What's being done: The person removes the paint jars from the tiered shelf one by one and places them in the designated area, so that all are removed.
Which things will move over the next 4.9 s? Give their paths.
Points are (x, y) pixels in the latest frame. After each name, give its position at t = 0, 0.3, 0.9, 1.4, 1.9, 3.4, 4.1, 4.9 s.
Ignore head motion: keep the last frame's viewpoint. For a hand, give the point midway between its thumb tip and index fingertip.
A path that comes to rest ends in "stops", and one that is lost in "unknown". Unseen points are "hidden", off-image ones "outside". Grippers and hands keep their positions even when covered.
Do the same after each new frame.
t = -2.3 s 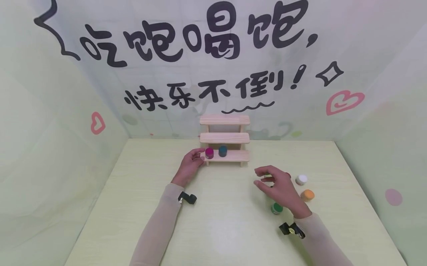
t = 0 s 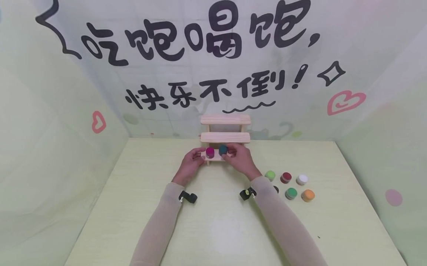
teal-lidded paint jar: (223, 150) (222, 150) (226, 154) (230, 158) (233, 162) (259, 178) (273, 188) (291, 197)
right hand: (224, 152) (223, 152) (226, 155) (230, 159) (233, 162) (260, 178) (274, 188) (292, 198)

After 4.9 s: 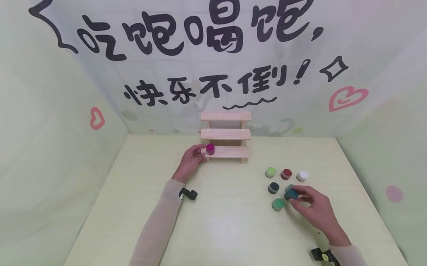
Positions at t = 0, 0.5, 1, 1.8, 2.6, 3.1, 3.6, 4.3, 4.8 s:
teal-lidded paint jar: (292, 194) (295, 200) (298, 206) stops
right hand: (293, 195) (297, 201) (299, 207) (300, 196) (287, 184) (275, 175) (259, 166) (234, 153) (220, 150)

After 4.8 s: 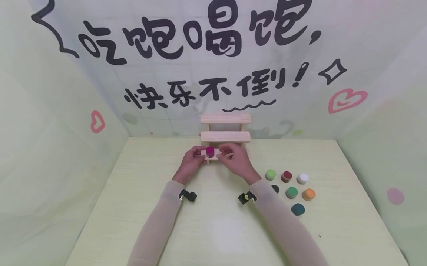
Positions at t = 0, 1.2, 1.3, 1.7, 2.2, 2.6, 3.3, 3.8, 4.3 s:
magenta-lidded paint jar: (210, 152) (211, 151) (213, 151) (218, 153) (225, 156) (234, 161) (246, 168) (257, 173) (270, 178)
right hand: (219, 152) (210, 151) (211, 152) (216, 154) (224, 157) (234, 161) (245, 168) (258, 173) (270, 179)

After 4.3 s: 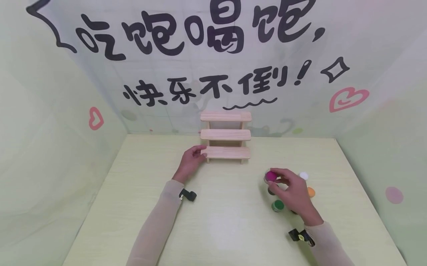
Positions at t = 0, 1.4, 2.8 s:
magenta-lidded paint jar: (270, 177) (306, 197) (315, 210)
right hand: (271, 178) (307, 197) (316, 211)

